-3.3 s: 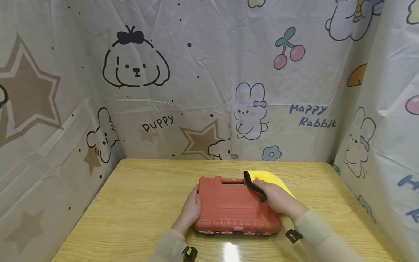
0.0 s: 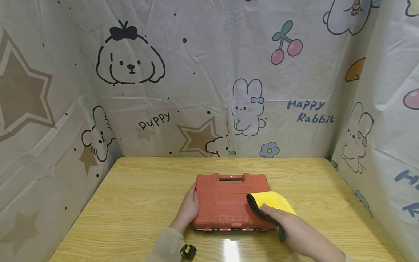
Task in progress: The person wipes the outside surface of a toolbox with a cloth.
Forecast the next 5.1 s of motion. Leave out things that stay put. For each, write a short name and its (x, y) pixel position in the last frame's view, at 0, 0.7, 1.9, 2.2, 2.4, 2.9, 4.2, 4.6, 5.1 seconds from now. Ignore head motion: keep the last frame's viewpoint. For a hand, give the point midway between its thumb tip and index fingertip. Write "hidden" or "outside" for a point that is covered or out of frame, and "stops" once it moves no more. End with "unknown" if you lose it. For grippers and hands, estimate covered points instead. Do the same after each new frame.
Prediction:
yellow cloth with black trim: (271, 207) (282, 190) (217, 161) (206, 170) (211, 169) (216, 167) (224, 171) (228, 172) (233, 171)
right hand: (257, 214) (272, 172) (214, 163) (203, 170) (200, 172) (205, 172) (219, 173) (224, 173) (229, 172)

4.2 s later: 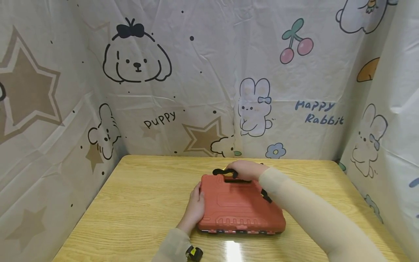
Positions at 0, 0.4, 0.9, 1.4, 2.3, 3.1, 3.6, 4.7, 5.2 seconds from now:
yellow cloth with black trim: (229, 172) (233, 172) (238, 172) (246, 170) (257, 169) (268, 171) (275, 173) (287, 189) (293, 196)
right hand: (224, 173) (229, 173) (234, 173) (240, 174) (252, 172) (260, 173) (266, 174) (272, 186) (273, 193)

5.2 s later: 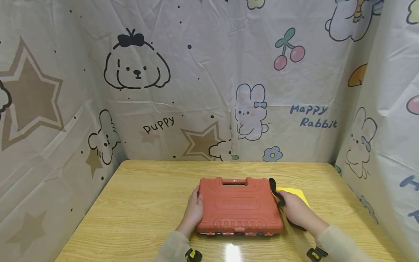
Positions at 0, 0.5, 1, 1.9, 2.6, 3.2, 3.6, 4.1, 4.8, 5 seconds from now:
yellow cloth with black trim: (289, 198) (293, 205) (298, 216) (301, 225) (298, 233) (292, 239) (284, 241) (275, 244) (261, 246) (257, 246)
right hand: (270, 195) (273, 204) (276, 215) (279, 226) (282, 231) (278, 232) (274, 234) (266, 238) (251, 241) (247, 241)

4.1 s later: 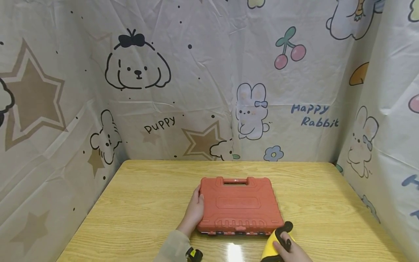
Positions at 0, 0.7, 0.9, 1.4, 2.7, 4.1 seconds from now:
yellow cloth with black trim: (276, 243) (262, 245) (258, 245) (246, 244) (223, 245) (215, 245)
right hand: (267, 238) (251, 240) (248, 240) (236, 242) (214, 243) (206, 242)

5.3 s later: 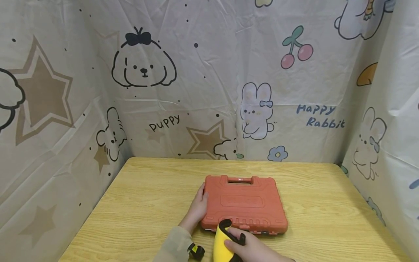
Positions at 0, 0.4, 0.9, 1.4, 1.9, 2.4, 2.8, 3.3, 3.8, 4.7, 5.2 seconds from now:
yellow cloth with black trim: (225, 242) (229, 233) (235, 221) (243, 209) (246, 210) (244, 208) (244, 205) (244, 207) (244, 207) (222, 186) (196, 175)
right hand: (218, 234) (226, 219) (236, 200) (243, 189) (245, 189) (244, 187) (243, 182) (242, 184) (243, 184) (265, 177) (268, 180)

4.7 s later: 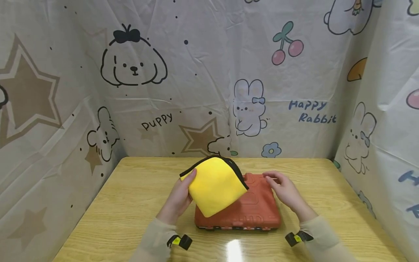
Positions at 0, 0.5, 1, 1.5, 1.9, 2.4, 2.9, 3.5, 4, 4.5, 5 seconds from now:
yellow cloth with black trim: (215, 184) (189, 174) (177, 172) (191, 174) (188, 177) (184, 180) (184, 179) (185, 180) (184, 185) (181, 192) (179, 197)
left hand: (197, 169) (175, 165) (172, 163) (187, 165) (195, 171) (196, 173) (195, 174) (194, 176) (194, 182) (194, 192) (193, 200)

